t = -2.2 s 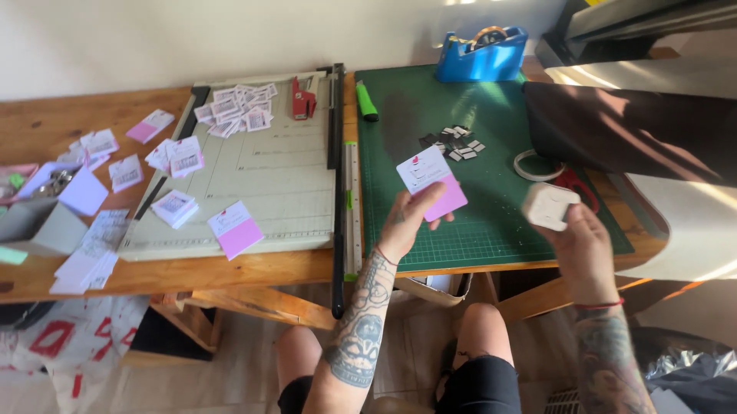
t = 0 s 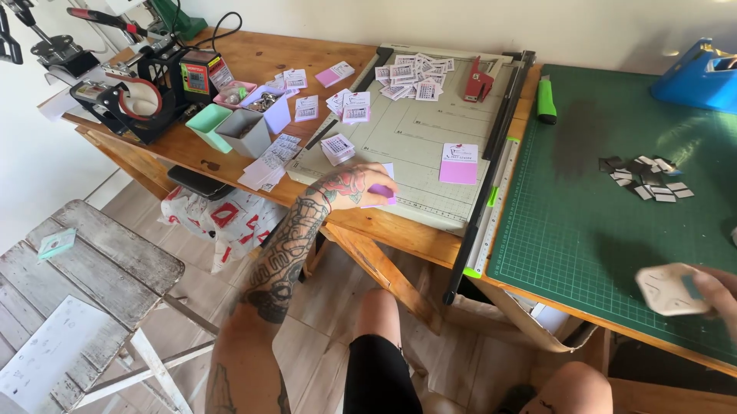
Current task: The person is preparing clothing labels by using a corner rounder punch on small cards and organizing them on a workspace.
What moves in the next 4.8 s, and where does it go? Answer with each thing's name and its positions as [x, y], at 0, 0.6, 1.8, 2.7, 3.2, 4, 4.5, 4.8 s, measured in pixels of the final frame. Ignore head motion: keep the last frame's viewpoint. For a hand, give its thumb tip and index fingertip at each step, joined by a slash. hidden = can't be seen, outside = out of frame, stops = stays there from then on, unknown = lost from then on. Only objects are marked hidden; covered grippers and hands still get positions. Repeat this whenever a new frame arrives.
white corner rounder punch: [673, 289] [708, 254] [660, 268] [673, 268] [677, 267] [726, 268] [702, 275] [701, 278]
pink and white label card: [381, 185] [456, 152] [647, 225] [651, 229] [649, 228] [629, 212] [644, 236] [646, 237]
left hand: [387, 200]/[394, 195] [421, 174]/[429, 156] [606, 237]/[600, 250] [605, 239]/[592, 257] [610, 241]/[595, 259] [584, 213]/[580, 225] [605, 233]/[592, 244] [604, 234]/[592, 245]
right hand: [698, 277]/[691, 271] outside/[705, 230] [701, 294]/[681, 259] [715, 288]/[681, 256] [719, 287]/[683, 256] outside/[735, 270] outside/[694, 272] outside/[693, 282]

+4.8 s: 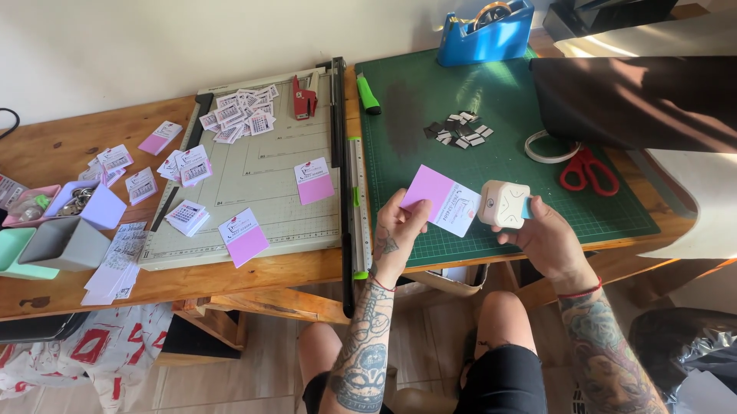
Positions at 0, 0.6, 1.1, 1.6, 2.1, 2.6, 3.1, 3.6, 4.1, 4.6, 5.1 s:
white corner rounder punch: [504, 204] [501, 211] [489, 205] [489, 204] [519, 185] [509, 193] [496, 200] [500, 204] [503, 198] [523, 243] [488, 238]
pink and white label card: [441, 200] [441, 203] [442, 182] [443, 182] [425, 185] [453, 217] [451, 220] [453, 221] [451, 219] [462, 246] [454, 207]
left hand: [430, 202]/[428, 213] [434, 204]/[430, 211] [460, 190]/[458, 198] [462, 189]/[462, 198] [438, 190]/[430, 192] [451, 215]/[434, 235] [452, 217]/[434, 237] [454, 218]/[435, 236] [452, 217]/[431, 235] [462, 247]/[444, 249] [443, 210]/[437, 203]
right hand: [538, 197]/[502, 209] [531, 200]/[496, 211] [513, 210]/[495, 194] [511, 205]/[492, 196] [549, 184]/[527, 177] [546, 178]/[506, 182] [528, 186]/[493, 189] [531, 194]/[499, 190] [533, 188]/[521, 181] [553, 229]/[515, 229] [522, 220]/[481, 213]

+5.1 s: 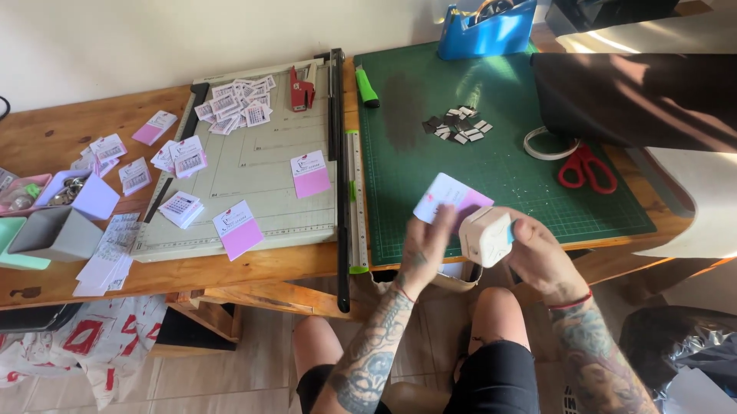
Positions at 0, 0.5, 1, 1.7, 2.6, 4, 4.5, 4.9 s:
white corner rounder punch: [486, 236] [496, 208] [488, 211] [494, 209] [570, 183] hidden hidden hidden
pink and white label card: [453, 204] [439, 204] [440, 200] [445, 194] [433, 178] [299, 171] stops
left hand: [441, 207]/[436, 200] [432, 197]/[436, 210] [460, 202]/[455, 215] [470, 193]/[463, 210] [442, 191]/[446, 183] [255, 225]/[258, 207] [246, 256]/[257, 234] [245, 254]/[253, 235]
right hand: [521, 218]/[480, 210] [531, 191]/[494, 203] [518, 202]/[486, 197] [518, 205]/[491, 198] [596, 182]/[579, 168] unknown

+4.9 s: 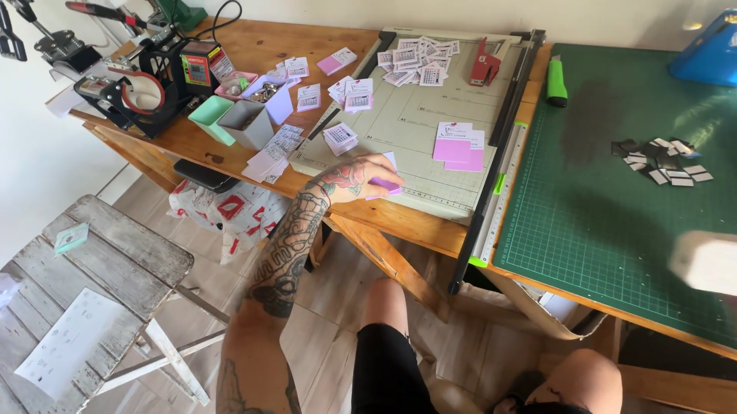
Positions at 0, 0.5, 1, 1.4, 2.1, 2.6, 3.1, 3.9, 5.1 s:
white corner rounder punch: hidden [617, 246] [647, 244] [661, 280] [664, 280] [658, 280] [669, 273] [722, 271] [698, 275]
pink and white label card: [386, 177] [383, 177] [470, 152] [590, 222] [609, 248] [598, 248] [610, 243] [625, 248] [630, 240]
left hand: [388, 198]/[399, 184] [384, 181]/[393, 177] [442, 176]/[455, 175] [550, 256]/[557, 241] [583, 266]/[560, 212] [606, 256]/[594, 271] [615, 249]/[605, 266] [626, 261]/[604, 266] [628, 252]/[611, 258]

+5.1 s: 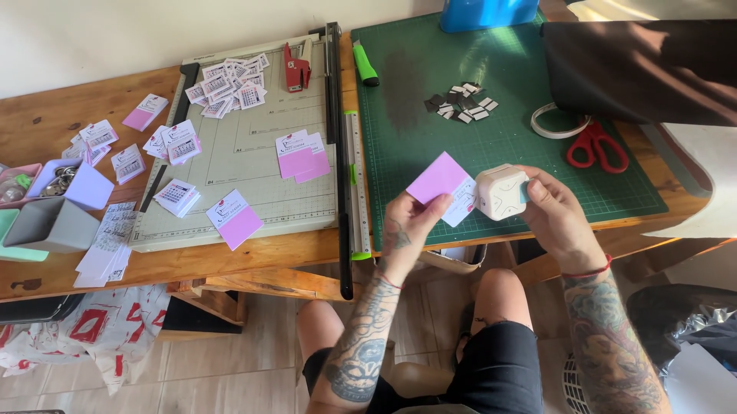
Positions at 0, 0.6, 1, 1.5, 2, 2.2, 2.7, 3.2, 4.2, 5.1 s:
white corner rounder punch: [502, 192] [496, 194] [497, 193] [496, 191] [554, 155] [546, 157] [515, 176] [511, 177] [508, 184] [507, 189]
pink and white label card: [444, 189] [444, 176] [444, 173] [446, 169] [427, 172] [443, 176] [458, 190] [454, 193] stops
left hand: [449, 199]/[443, 208] [458, 189]/[454, 200] [459, 184]/[457, 191] [459, 178]/[456, 191] [437, 179]/[433, 170] [446, 183]/[429, 166] [456, 193]/[448, 163] [454, 198]/[447, 168] [452, 190]/[435, 173] [457, 193]/[458, 195]
right hand: [534, 180]/[506, 168] [524, 193]/[502, 184] [526, 192]/[505, 183] [519, 190]/[506, 187] [581, 158]/[565, 147] [577, 157]/[561, 158] [555, 159]/[518, 167] [549, 160]/[510, 167] [543, 176]/[511, 163] [539, 188]/[508, 170]

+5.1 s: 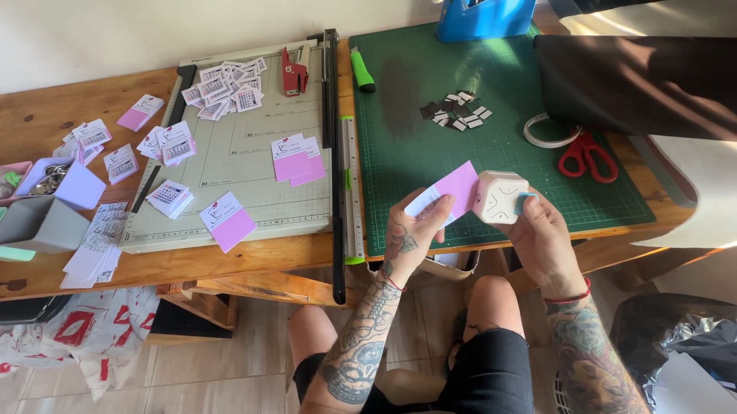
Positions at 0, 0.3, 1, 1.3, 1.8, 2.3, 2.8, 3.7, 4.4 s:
white corner rounder punch: [500, 197] [503, 196] [503, 196] [502, 195] [515, 180] [526, 187] [517, 199] [487, 214] [484, 195]
pink and white label card: [443, 195] [443, 196] [445, 193] [445, 193] [433, 186] [447, 198] [460, 223] [435, 195] [436, 173]
left hand: [451, 199]/[451, 201] [452, 198]/[451, 202] [453, 197]/[453, 202] [454, 197]/[453, 202] [440, 193]/[439, 190] [446, 208]/[439, 225] [457, 225]/[445, 239] [451, 193]/[449, 189] [452, 166]/[451, 181]
right hand: [531, 196]/[501, 178] [535, 196]/[502, 178] [534, 194]/[501, 177] [532, 195]/[503, 180] [548, 178]/[520, 166] [567, 169]/[525, 172] [552, 174]/[505, 186] [511, 211]/[480, 194] [507, 193]/[485, 190]

